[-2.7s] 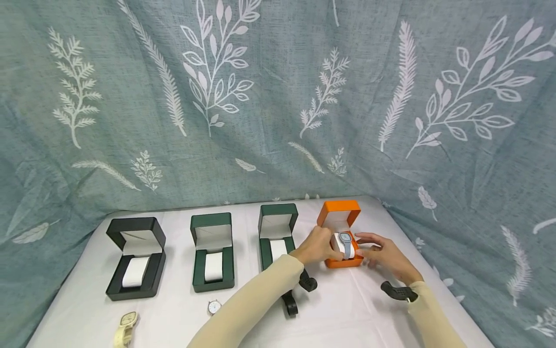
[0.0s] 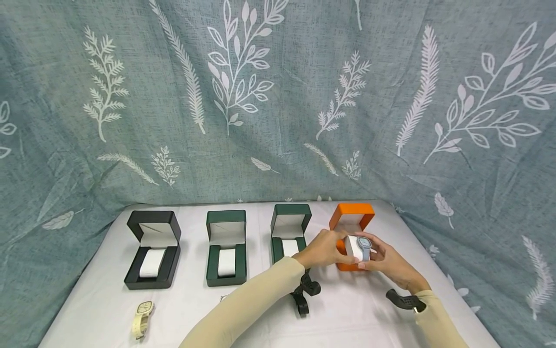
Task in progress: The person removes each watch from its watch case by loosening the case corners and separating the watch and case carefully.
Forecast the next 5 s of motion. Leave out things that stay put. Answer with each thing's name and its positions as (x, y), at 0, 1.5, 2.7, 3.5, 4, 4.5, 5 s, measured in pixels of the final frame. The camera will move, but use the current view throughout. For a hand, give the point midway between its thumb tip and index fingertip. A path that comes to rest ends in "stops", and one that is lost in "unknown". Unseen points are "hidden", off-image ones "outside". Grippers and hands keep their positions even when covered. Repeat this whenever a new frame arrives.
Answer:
light blue wristwatch: (365, 246) (366, 248) (376, 262) (375, 275) (373, 278) (370, 280) (365, 286)
white watch cushion: (356, 248) (357, 250) (348, 245) stops
left hand: (357, 250) (357, 250) (349, 240) stops
right hand: (361, 245) (362, 245) (373, 258) (373, 272) (372, 276) stops

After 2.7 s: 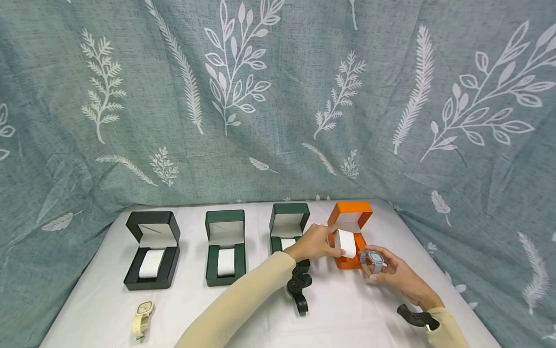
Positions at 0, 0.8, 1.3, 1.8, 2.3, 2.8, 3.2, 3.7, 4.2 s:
light blue wristwatch: (374, 260) (374, 273) (371, 276) (368, 278) (363, 284) stops
right hand: (371, 256) (371, 270) (371, 274) (372, 276) (369, 278) (369, 279) (370, 276) (371, 271) (377, 258)

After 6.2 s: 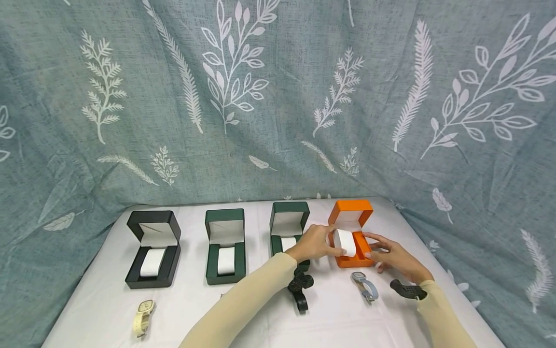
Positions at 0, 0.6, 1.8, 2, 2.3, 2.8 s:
left hand: (346, 237) (349, 238) (358, 240) stops

